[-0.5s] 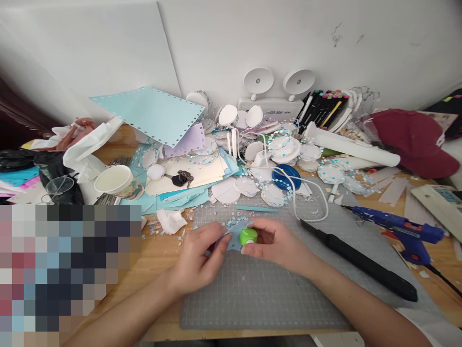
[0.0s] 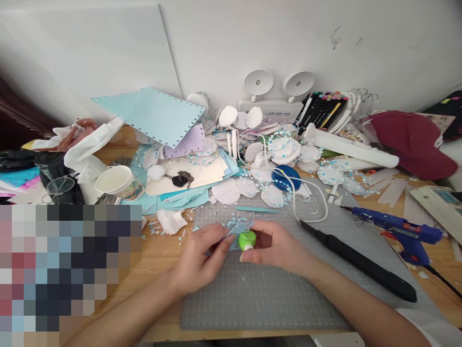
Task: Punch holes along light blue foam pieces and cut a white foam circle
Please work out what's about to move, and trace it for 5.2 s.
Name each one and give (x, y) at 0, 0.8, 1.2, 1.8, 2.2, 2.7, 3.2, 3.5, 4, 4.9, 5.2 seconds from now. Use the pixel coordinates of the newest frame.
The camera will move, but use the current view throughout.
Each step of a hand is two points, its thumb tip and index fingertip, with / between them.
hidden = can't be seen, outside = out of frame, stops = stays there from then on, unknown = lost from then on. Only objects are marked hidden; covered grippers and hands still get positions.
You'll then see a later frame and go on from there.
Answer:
small light blue foam piece: (233, 238) (230, 248) (232, 245) (230, 231) (229, 231) (235, 241) (236, 264) (241, 263) (241, 269) (237, 259) (237, 260)
green craft hole punch: (247, 240) (243, 252) (244, 250) (250, 227) (252, 216) (257, 216) stops
left hand: (230, 240)/(223, 255) (251, 271)/(238, 262) (244, 258)/(232, 257) (228, 230)/(227, 238) (231, 226)/(226, 225) (234, 236)/(228, 225) (231, 255)/(235, 256) (234, 257)/(238, 262) (235, 263)/(237, 269) (230, 246)/(234, 250) (225, 246)/(231, 253)
right hand: (241, 261)/(241, 242) (232, 267)/(243, 263) (234, 264)/(239, 259) (249, 221)/(243, 230) (250, 221)/(244, 208) (245, 238)/(243, 239) (244, 253)/(242, 257) (241, 251)/(247, 260) (244, 245)/(249, 251) (244, 248)/(240, 253) (246, 252)/(245, 261)

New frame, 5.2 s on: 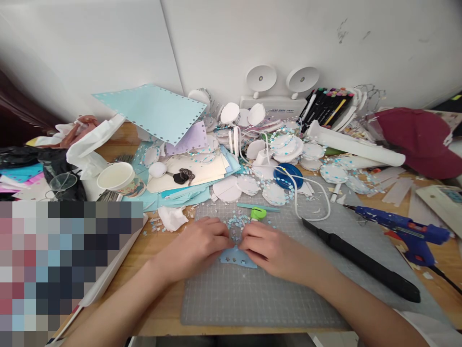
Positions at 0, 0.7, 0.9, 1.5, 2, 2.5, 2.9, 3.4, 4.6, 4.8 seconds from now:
small light blue foam piece: (238, 257) (234, 257) (232, 259) (229, 280) (222, 272) (226, 274) (225, 274) (226, 274) (223, 269) (223, 269)
black utility knife: (362, 261) (362, 261) (362, 261) (362, 261) (353, 260) (289, 293) (281, 279) (286, 273) (268, 256) (269, 257)
left hand: (226, 243)/(231, 250) (215, 254)/(217, 250) (206, 264)/(216, 254) (238, 326)/(238, 279) (219, 311)/(234, 277) (217, 285)/(232, 264) (216, 287)/(232, 266) (217, 288)/(233, 267) (217, 283)/(229, 258) (218, 283)/(229, 259)
right hand: (246, 249)/(245, 259) (255, 263)/(237, 258) (263, 283)/(240, 261) (274, 312)/(256, 289) (350, 270)/(343, 246) (295, 309)/(274, 286) (287, 292)/(267, 273) (287, 282)/(267, 266) (269, 260)/(248, 253) (270, 260)/(249, 252)

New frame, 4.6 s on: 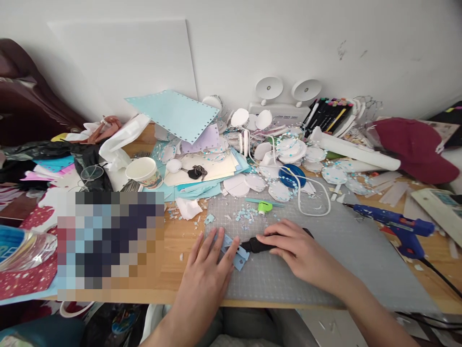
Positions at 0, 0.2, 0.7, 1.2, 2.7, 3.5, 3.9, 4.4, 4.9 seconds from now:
small light blue foam piece: (235, 252) (234, 252) (236, 250) (237, 252) (238, 260) (242, 221) stops
green craft hole punch: (265, 207) (265, 207) (265, 207) (265, 207) (264, 210) (269, 216) (257, 212) (260, 214) (259, 216)
black utility knife: (274, 242) (275, 243) (272, 237) (283, 227) (347, 243) stops
left hand: (229, 263)/(240, 242) (230, 263)/(240, 243) (229, 263)/(240, 246) (227, 265)/(239, 247) (231, 251)/(230, 247) (242, 215)/(237, 207) (239, 212)/(235, 211) (238, 212)/(236, 211) (240, 216)/(239, 215)
right hand: (275, 245)/(257, 238) (276, 245)/(258, 238) (272, 241)/(255, 233) (285, 236)/(274, 222) (264, 219)/(262, 206) (255, 216)/(257, 220) (256, 215)/(253, 208) (254, 223)/(253, 212) (254, 224)/(252, 213)

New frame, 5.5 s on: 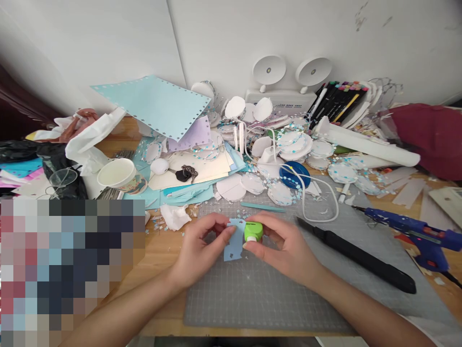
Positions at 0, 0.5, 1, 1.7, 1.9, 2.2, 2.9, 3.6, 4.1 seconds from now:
small light blue foam piece: (234, 239) (236, 241) (237, 240) (237, 241) (240, 245) (240, 247) (239, 247) (233, 269) (241, 251)
green craft hole punch: (253, 232) (252, 231) (252, 230) (251, 234) (251, 232) (250, 234) (250, 237) (244, 265) (253, 238)
left hand: (233, 229)/(232, 228) (234, 230)/(232, 229) (234, 231)/(233, 231) (238, 233)/(237, 234) (239, 234)/(237, 231) (238, 233)/(235, 232) (236, 235)/(231, 238) (255, 287)/(235, 272) (242, 250)/(230, 261)
right hand: (245, 242)/(243, 225) (246, 244)/(244, 228) (245, 240)/(243, 222) (245, 247)/(244, 225) (246, 244)/(244, 225) (245, 249)/(243, 226) (244, 249)/(242, 230) (240, 278)/(238, 268) (246, 248)/(243, 235)

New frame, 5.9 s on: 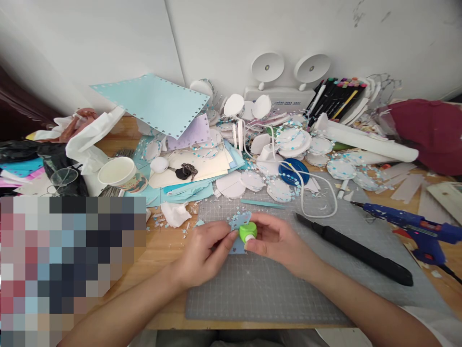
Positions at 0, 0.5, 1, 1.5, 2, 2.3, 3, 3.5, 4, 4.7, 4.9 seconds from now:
small light blue foam piece: (238, 235) (238, 239) (238, 239) (241, 243) (230, 257) (229, 260) (239, 234) (232, 223) (241, 237) (238, 240) (234, 241)
green craft hole punch: (248, 232) (248, 235) (250, 235) (251, 239) (241, 255) (240, 258) (250, 225) (254, 217) (273, 228) (270, 232) (275, 227)
left hand: (234, 236)/(223, 253) (236, 237)/(224, 256) (238, 239)/(224, 257) (239, 244)/(224, 261) (256, 275)/(233, 262) (255, 275)/(230, 264) (234, 229)/(227, 243) (226, 221)/(220, 237) (236, 233)/(229, 250) (235, 233)/(228, 250) (233, 231)/(229, 248)
right hand: (244, 246)/(243, 225) (247, 251)/(250, 236) (248, 249)/(245, 233) (247, 251)/(251, 243) (238, 266)/(242, 260) (238, 265)/(237, 260) (251, 231)/(244, 218) (255, 222)/(248, 209) (252, 224)/(252, 232) (250, 229)/(247, 235) (256, 221)/(251, 224)

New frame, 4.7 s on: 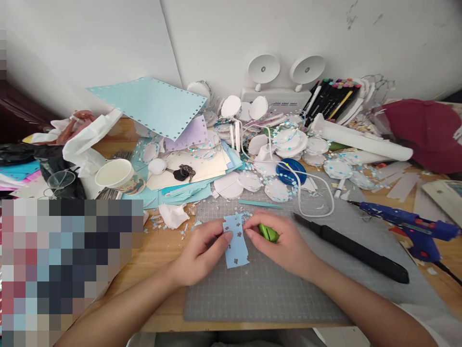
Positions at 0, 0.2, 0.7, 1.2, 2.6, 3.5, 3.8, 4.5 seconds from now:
small light blue foam piece: (235, 241) (231, 241) (229, 223) (232, 227) (233, 234) (237, 234) (229, 255) (227, 248)
green craft hole punch: (268, 232) (272, 227) (269, 221) (252, 218) (244, 231) (248, 234) (241, 252) (241, 248)
left hand: (233, 233)/(226, 251) (231, 232)/(227, 249) (226, 222)/(225, 232) (226, 224)/(223, 217) (226, 229)/(229, 227) (235, 237)/(233, 229) (256, 281)/(236, 257) (239, 248)/(228, 258)
right hand: (248, 230)/(245, 235) (253, 221)/(249, 224) (251, 218)/(248, 210) (250, 230)/(245, 210) (239, 248)/(238, 227) (237, 247)/(243, 236) (231, 269)/(238, 257) (232, 265)/(234, 251)

